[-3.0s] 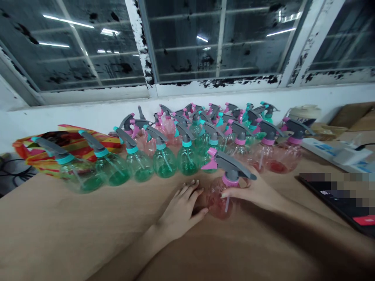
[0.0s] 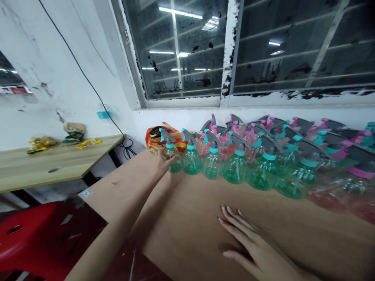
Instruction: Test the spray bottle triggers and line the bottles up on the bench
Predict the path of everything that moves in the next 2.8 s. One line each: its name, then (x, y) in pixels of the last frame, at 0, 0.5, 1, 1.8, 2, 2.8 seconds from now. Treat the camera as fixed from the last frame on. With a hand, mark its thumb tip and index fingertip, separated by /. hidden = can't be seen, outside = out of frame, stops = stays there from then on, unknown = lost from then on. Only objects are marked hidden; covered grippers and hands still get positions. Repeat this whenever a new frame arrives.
green spray bottle with teal trigger: hidden (163, 171) (298, 210) outside outside (363, 196)
right hand: (229, 252)/(220, 221) (236, 244)/(226, 221) (283, 231)/(282, 184) (326, 197)/(309, 184) (324, 193)/(306, 177) (327, 191)/(303, 173)

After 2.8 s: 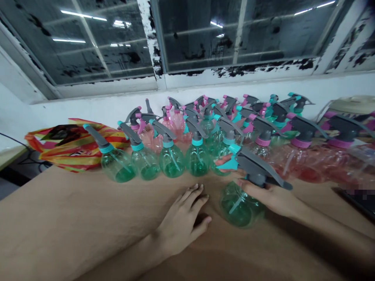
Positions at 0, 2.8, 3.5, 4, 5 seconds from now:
green spray bottle with teal trigger: (244, 196) (251, 199) stops
right hand: (234, 179)/(218, 163) (230, 181)/(225, 174) (232, 183)/(218, 166) (230, 183)/(221, 171) (232, 180)/(221, 168)

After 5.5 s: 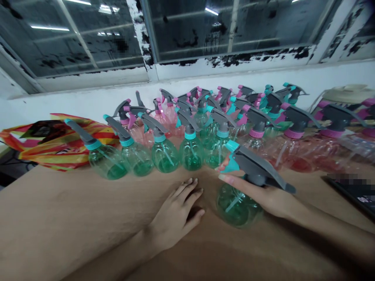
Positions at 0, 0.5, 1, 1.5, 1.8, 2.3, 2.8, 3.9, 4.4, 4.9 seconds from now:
green spray bottle with teal trigger: (242, 196) (242, 196) (242, 195) (243, 197) (240, 197) (204, 206) (61, 249) (82, 166) (74, 162) (74, 162)
green spray bottle with teal trigger: (104, 157) (104, 157) (104, 157) (104, 157) (104, 157) (104, 157) (104, 157) (98, 178) (135, 224) (229, 223)
left hand: (201, 210)/(203, 191) (202, 210)/(204, 192) (201, 210)/(204, 192) (201, 210)/(203, 191) (201, 211)/(203, 193) (205, 234)/(193, 188) (88, 250)/(70, 215) (94, 176)/(76, 161) (85, 233)/(90, 207) (243, 279)/(219, 198)
right hand: (222, 176)/(220, 175) (224, 176)/(217, 174) (226, 176)/(219, 178) (224, 174)/(223, 172) (223, 177)/(214, 170) (180, 190)/(183, 172) outside/(43, 197) (75, 176)/(92, 172) (113, 233)/(131, 206) (216, 229)/(214, 175)

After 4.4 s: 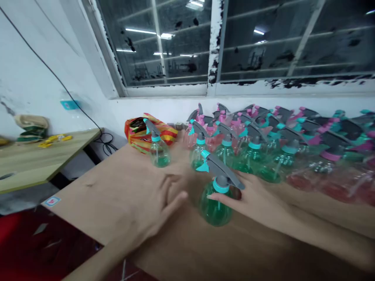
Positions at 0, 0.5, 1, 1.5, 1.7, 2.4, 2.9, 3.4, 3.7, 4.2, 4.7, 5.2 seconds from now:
green spray bottle with teal trigger: (217, 197) (307, 221) (339, 209) (321, 196) (320, 197) (321, 198) (322, 199) (327, 202) stops
left hand: (183, 191)/(181, 176) (326, 273)/(292, 199) (292, 220)/(284, 189) (269, 210)/(268, 190) (268, 209)/(268, 191) (267, 209)/(269, 190) (267, 208)/(269, 191) stops
right hand: (213, 195)/(215, 182) (309, 214)/(299, 174) (323, 182)/(311, 171) (306, 170)/(299, 164) (308, 171)/(303, 174) (308, 177)/(295, 164) (306, 177)/(294, 167) (308, 180)/(301, 176) (308, 180)/(295, 163) (306, 181)/(293, 167) (310, 179)/(303, 181) (309, 181)/(294, 167)

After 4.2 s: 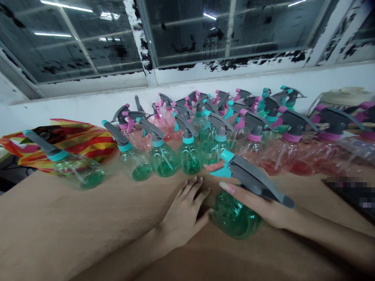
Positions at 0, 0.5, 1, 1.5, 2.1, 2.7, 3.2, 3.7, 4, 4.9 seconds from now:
green spray bottle with teal trigger: (240, 205) (241, 204) (241, 204) (241, 204) (242, 203) (242, 203) (245, 207) (208, 219) (125, 243) (100, 179)
left hand: (209, 211)/(209, 189) (209, 211)/(210, 189) (208, 211)/(209, 189) (209, 211)/(210, 190) (209, 211)/(209, 190) (209, 211)/(209, 189) (209, 211)/(210, 190) (205, 241)/(197, 199) (149, 250)/(136, 206) (107, 184)/(93, 170)
right hand: (220, 186)/(211, 171) (223, 184)/(221, 186) (222, 186)/(211, 171) (223, 186)/(212, 172) (224, 182)/(218, 172) (225, 183)/(216, 169) (227, 183)/(227, 183) (191, 193)/(185, 177) (82, 229)/(92, 205) (117, 164)/(139, 143)

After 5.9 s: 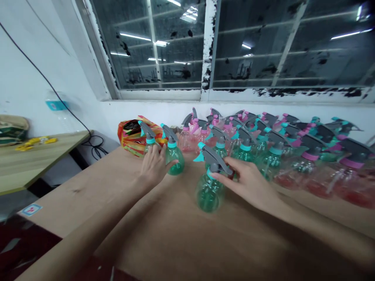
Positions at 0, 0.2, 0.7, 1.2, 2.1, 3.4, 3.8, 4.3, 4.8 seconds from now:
green spray bottle with teal trigger: (210, 186) (232, 198) (280, 215) (320, 212) (302, 198) stops
left hand: (175, 158)/(168, 145) (187, 169)/(181, 155) (299, 248)/(273, 204) (283, 236)/(271, 193) (267, 218)/(260, 194) stops
right hand: (213, 174)/(222, 177) (238, 189)/(250, 193) (296, 210)/(283, 181) (312, 185)/(299, 169) (294, 172)/(286, 165) (293, 175)/(292, 177) (293, 176)/(284, 164) (293, 174)/(286, 165) (295, 175)/(287, 169)

